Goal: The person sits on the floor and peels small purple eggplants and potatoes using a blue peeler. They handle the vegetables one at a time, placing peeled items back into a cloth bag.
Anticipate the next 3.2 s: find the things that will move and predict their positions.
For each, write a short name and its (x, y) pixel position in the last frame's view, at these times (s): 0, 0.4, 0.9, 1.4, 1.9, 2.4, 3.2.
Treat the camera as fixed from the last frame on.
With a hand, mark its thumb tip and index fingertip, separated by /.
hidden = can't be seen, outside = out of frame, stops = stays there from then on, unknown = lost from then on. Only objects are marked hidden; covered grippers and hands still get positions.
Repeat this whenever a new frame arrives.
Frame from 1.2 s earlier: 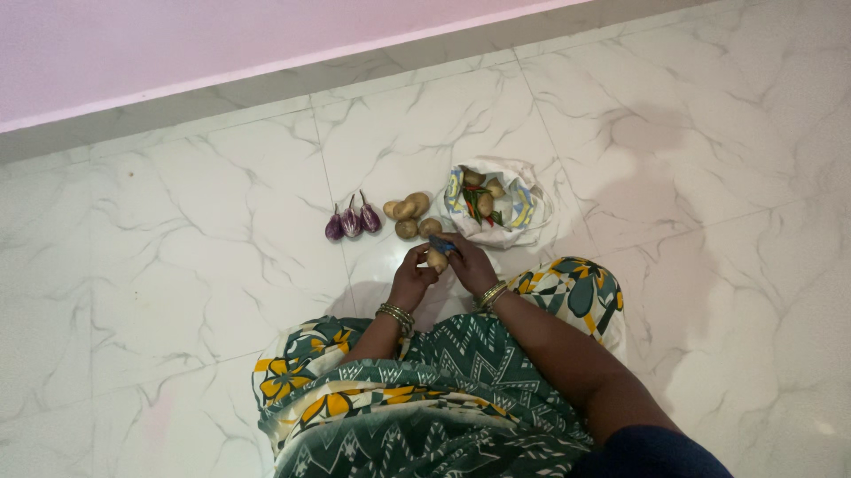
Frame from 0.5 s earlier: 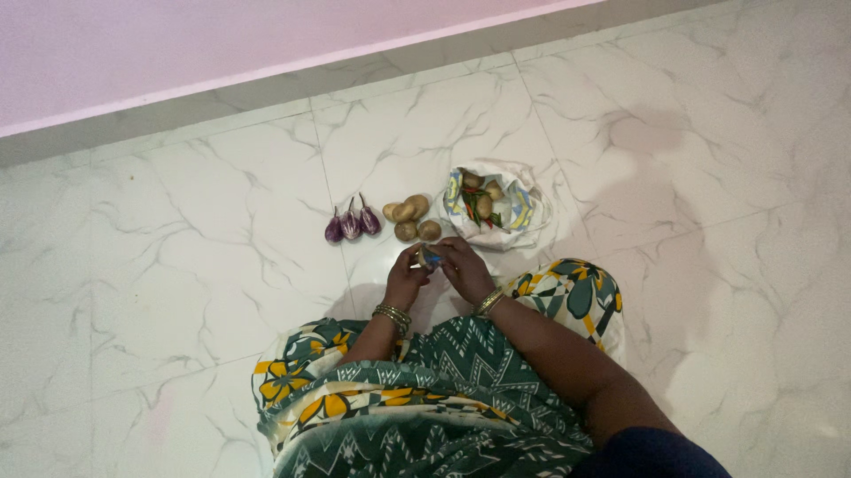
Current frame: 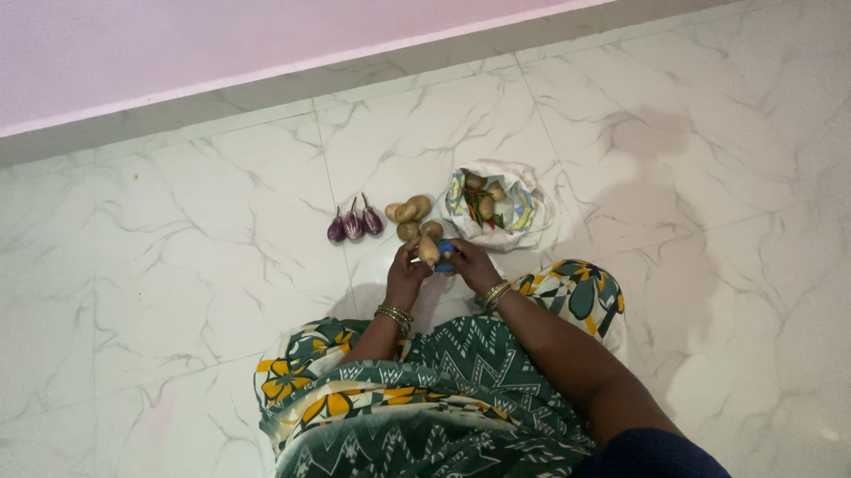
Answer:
light brown potato: (428, 250) (392, 240) (420, 251) (419, 251) (421, 250) (418, 251) (417, 244)
blue peeler: (444, 256) (434, 277) (491, 223) (512, 211) hidden hidden (499, 187)
left hand: (430, 263)/(420, 239) (402, 245)/(382, 231) (427, 259)/(414, 242) (432, 253)/(405, 249) (430, 253)/(408, 249) (427, 247)/(403, 251) (426, 282)/(417, 272)
right hand: (447, 255)/(443, 246) (439, 275)/(431, 268) (498, 221)/(495, 210) (518, 208)/(518, 195) (492, 217)/(491, 191) (491, 215)/(490, 190) (488, 193)/(498, 173)

